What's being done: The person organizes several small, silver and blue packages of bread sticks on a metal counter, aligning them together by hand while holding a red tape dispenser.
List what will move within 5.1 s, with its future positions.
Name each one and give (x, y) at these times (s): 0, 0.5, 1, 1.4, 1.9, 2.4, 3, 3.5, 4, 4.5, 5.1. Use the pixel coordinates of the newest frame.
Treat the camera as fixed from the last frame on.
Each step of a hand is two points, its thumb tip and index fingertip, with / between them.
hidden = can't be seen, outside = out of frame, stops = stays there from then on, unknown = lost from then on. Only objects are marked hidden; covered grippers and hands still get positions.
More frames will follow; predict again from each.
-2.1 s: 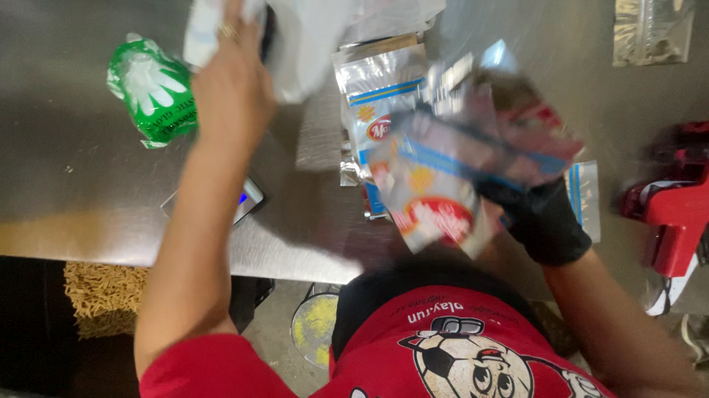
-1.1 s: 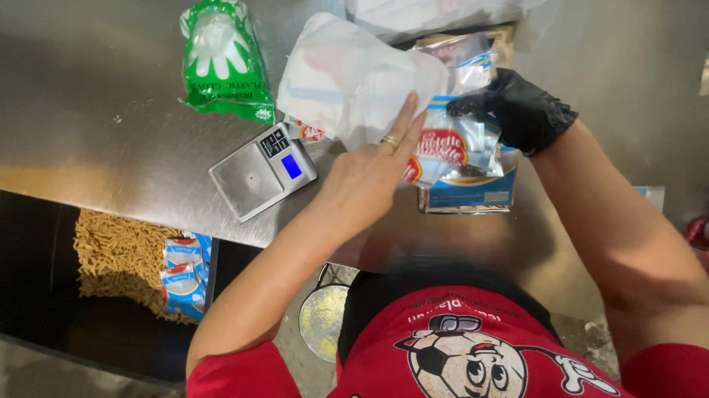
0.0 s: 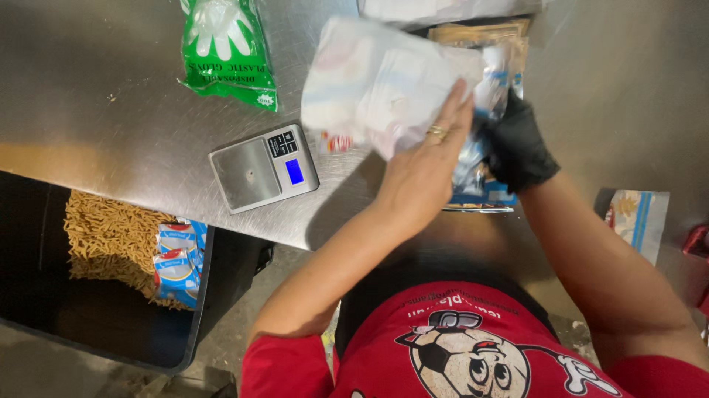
white plastic bag: (382, 88) (389, 115) (383, 116) (387, 115) (388, 117) (284, 142) (375, 102) (373, 119) (390, 125) (371, 115) (368, 98)
bunch of small foil pouches: (476, 133) (487, 162) (486, 152) (482, 187) (415, 166) (342, 144) (418, 132) (429, 153) (442, 175) (437, 152) hidden
small silver and blue pouch stack: (637, 221) (637, 221) (637, 221) (637, 221) (637, 221) (637, 221) (655, 204) (468, 167) (494, 155) hidden hidden
small silver foil pouch: outside outside outside outside outside outside outside outside outside (627, 90) (407, 122)
left hand: (436, 166)/(461, 92) (455, 171)/(475, 112) (439, 143)/(435, 89) (482, 150)/(480, 112) (488, 161)/(499, 127) (325, 152)/(323, 130) (363, 99)/(378, 87) (410, 144)/(421, 110) (384, 136)/(402, 135) (394, 131)/(407, 113) (320, 71)/(330, 68)
right hand: (463, 116)/(468, 86) (490, 131)/(469, 126) (469, 149)/(472, 121) (468, 147)/(466, 123) (481, 139)/(478, 111) (369, 130)/(364, 105) (633, 230)/(639, 217) (434, 147)/(432, 122) (683, 91)/(701, 77) (613, 154)/(622, 149) (467, 153)/(454, 109)

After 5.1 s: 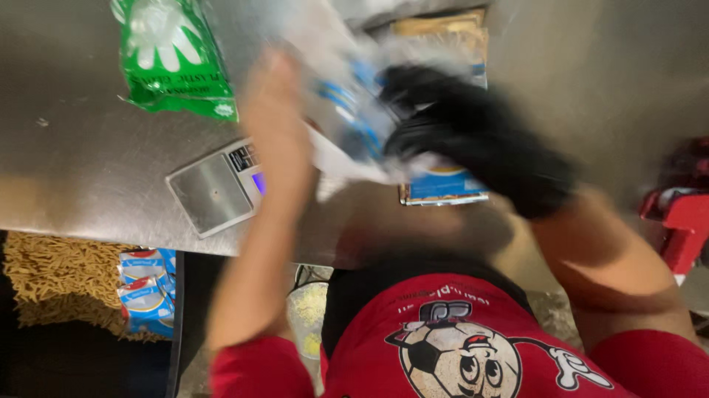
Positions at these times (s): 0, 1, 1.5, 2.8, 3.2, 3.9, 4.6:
white plastic bag: (330, 94) (289, 67) stops
stack of silver and blue Manolette pouches: (443, 171) (471, 114) (448, 118) (460, 106) (452, 102) (450, 103) (446, 100)
red label gun: (681, 210) (674, 185) (682, 176) (563, 223) (559, 216) (568, 225) (554, 224)
left hand: (278, 72)/(289, 70) (459, 195)/(480, 160) (440, 158)/(416, 101) (467, 167)/(479, 135) (443, 148)/(462, 132) (459, 160)/(460, 149) (468, 168)/(463, 148)
right hand: (433, 133)/(414, 92) (643, 233)/(708, 222) (643, 215)/(693, 201) (539, 263)/(553, 234) (535, 257)/(541, 232) (537, 262)/(549, 238) (533, 266)/(546, 236)

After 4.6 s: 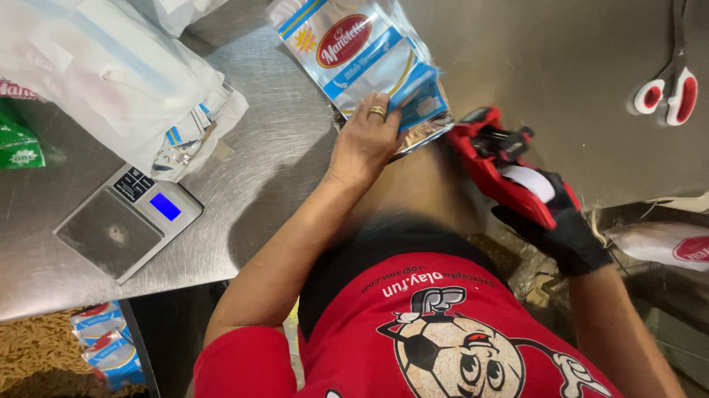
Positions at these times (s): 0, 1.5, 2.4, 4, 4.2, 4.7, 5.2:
stack of silver and blue Manolette pouches: (360, 64) (355, 59) (316, 57) (274, 134) stops
stack of silver and blue Manolette pouches: hidden hidden hidden hidden (404, 45) (377, 68) (378, 65)
red label gun: (504, 166) (472, 146) (528, 141) (570, 146) (567, 152) (484, 127) (518, 155)
left hand: (404, 131)/(393, 111) (399, 130)/(398, 100) (319, 141)/(336, 87) unknown
right hand: (494, 214)/(500, 179) (473, 196)/(483, 157) (499, 177)/(510, 161) (524, 183)/(541, 162) (522, 189)/(537, 168) (470, 179)/(486, 145) (502, 205)/(509, 178)

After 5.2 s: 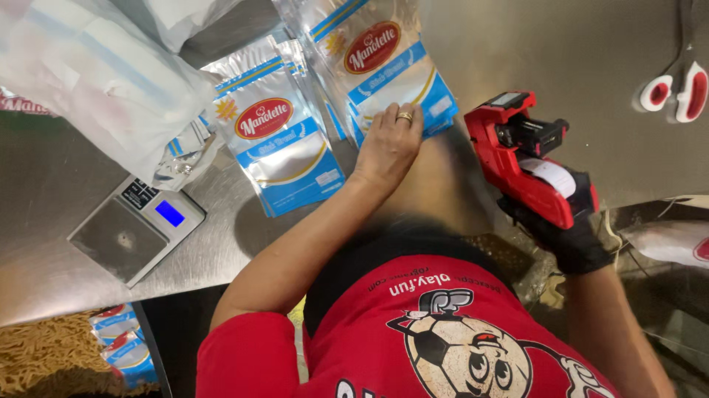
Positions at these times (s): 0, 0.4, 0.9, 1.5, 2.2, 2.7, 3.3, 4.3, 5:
red label gun: (523, 155) (515, 157) (495, 145) (473, 150) (482, 146) (516, 170) (487, 141) (515, 157) (517, 156)
left hand: (412, 132)/(415, 104) (412, 121)/(408, 113) (421, 141)/(409, 111) (401, 118)/(410, 108) (394, 117)/(410, 93) (408, 135)/(408, 132) (401, 107)/(396, 94) (415, 123)/(412, 116) (424, 105)/(417, 101)
right hand: (506, 205)/(513, 177) (489, 199)/(502, 171) (494, 192)/(501, 155) (472, 201)/(482, 169) (473, 198)/(482, 164) (491, 213)/(512, 176) (470, 186)/(480, 161) (499, 207)/(503, 177) (487, 201)/(498, 178)

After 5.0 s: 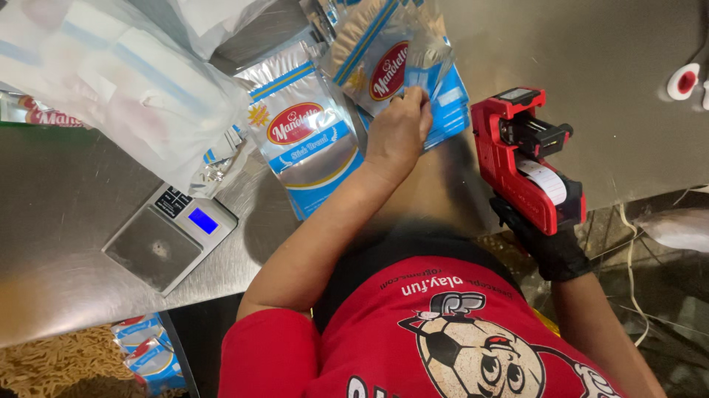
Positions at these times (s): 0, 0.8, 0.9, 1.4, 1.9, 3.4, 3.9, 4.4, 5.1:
stack of silver and blue Manolette pouches: (399, 73) (404, 74) (403, 73) (403, 67) (404, 66) (410, 68) (417, 68) stops
red label gun: (523, 157) (496, 126) (499, 129) (535, 144) (523, 140) (507, 123) (553, 145) (551, 154) (521, 148)
left hand: (430, 106)/(422, 102) (447, 123)/(435, 108) (434, 113)/(433, 104) (428, 118)/(432, 104) (429, 112)/(421, 110) (429, 101)/(428, 82) (446, 113)/(436, 101) (441, 111)/(431, 110) (425, 117)/(444, 87)
right hand: (492, 202)/(504, 178) (494, 181)/(507, 141) (500, 185)/(507, 146) (518, 201)/(521, 175) (498, 187)/(507, 174) (494, 172)/(504, 146) (536, 191)/(535, 168) (520, 203)/(530, 178) (522, 201)/(521, 163)

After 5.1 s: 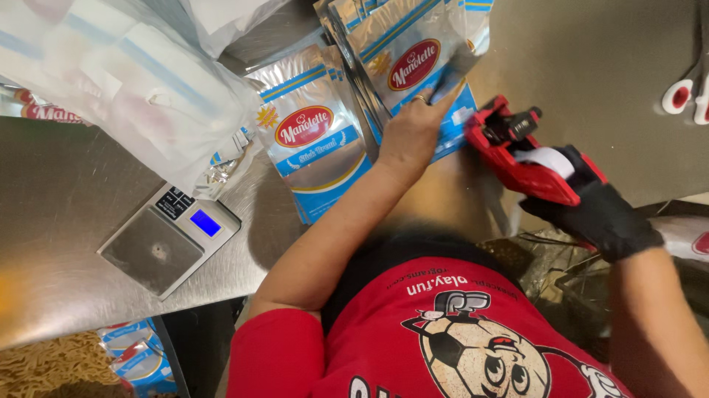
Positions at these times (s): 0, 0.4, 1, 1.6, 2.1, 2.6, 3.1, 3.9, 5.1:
stack of silver and blue Manolette pouches: (419, 71) (419, 72) (422, 71) (425, 73) (427, 71) (424, 77) (429, 75) (425, 77) (434, 75)
red label gun: (521, 149) (545, 152) (500, 136) (539, 160) (537, 164) (533, 161) (502, 155) (508, 163) (522, 179)
left hand: (426, 118)/(445, 88) (434, 115)/(430, 112) (432, 109)/(446, 74) (438, 117)/(433, 116) (449, 124)/(442, 114) (442, 120)/(431, 115) (438, 116)/(452, 86) (441, 120)/(433, 118) (429, 124)/(466, 92)
right hand: (521, 202)/(521, 164) (516, 196)/(529, 171) (496, 182)/(501, 155) (510, 199)/(521, 175) (527, 218)/(532, 181) (512, 192)/(518, 176) (501, 202)/(508, 172) (493, 203)/(504, 182) (520, 228)/(524, 190)

